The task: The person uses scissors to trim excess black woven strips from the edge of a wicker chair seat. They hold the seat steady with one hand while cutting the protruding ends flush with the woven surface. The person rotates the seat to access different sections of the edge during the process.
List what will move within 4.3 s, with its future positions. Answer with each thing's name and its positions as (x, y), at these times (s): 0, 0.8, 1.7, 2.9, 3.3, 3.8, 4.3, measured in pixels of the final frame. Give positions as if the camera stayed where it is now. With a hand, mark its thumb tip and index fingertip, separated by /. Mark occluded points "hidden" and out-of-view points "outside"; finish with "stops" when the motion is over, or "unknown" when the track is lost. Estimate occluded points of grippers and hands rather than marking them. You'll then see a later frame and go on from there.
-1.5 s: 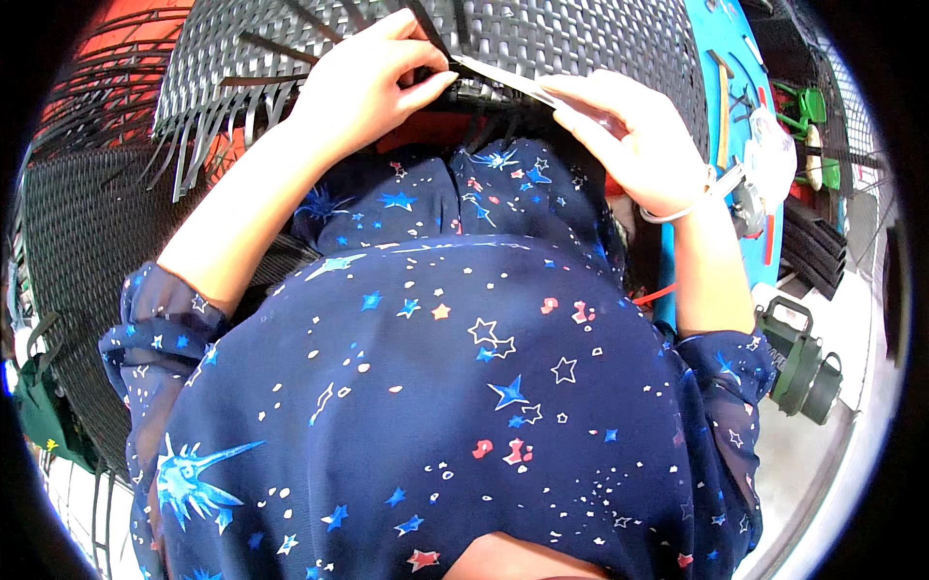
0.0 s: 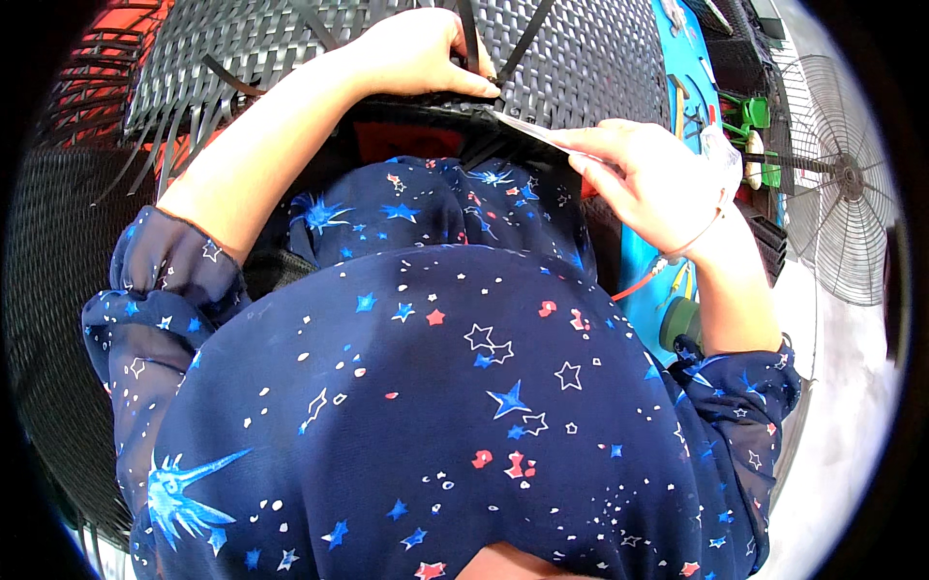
metal scissors: (549, 136) (532, 143) (539, 135) (488, 167) (528, 149) (541, 142) (522, 145)
black wicker strip: (469, 32) (445, 27) (443, 35) (395, 22) (412, 31) (433, 32) (413, 27)
left hand: (487, 95)/(474, 78) (469, 94)/(464, 79) (467, 94)/(461, 82) (441, 90)/(438, 79) (444, 87)/(442, 77) (455, 89)/(453, 78) (448, 91)/(446, 77)
right hand: (578, 164)/(560, 145) (558, 177)/(544, 152) (567, 162)/(546, 138) (514, 198)/(500, 167) (554, 187)/(541, 156) (574, 173)/(558, 147) (548, 182)/(535, 153)

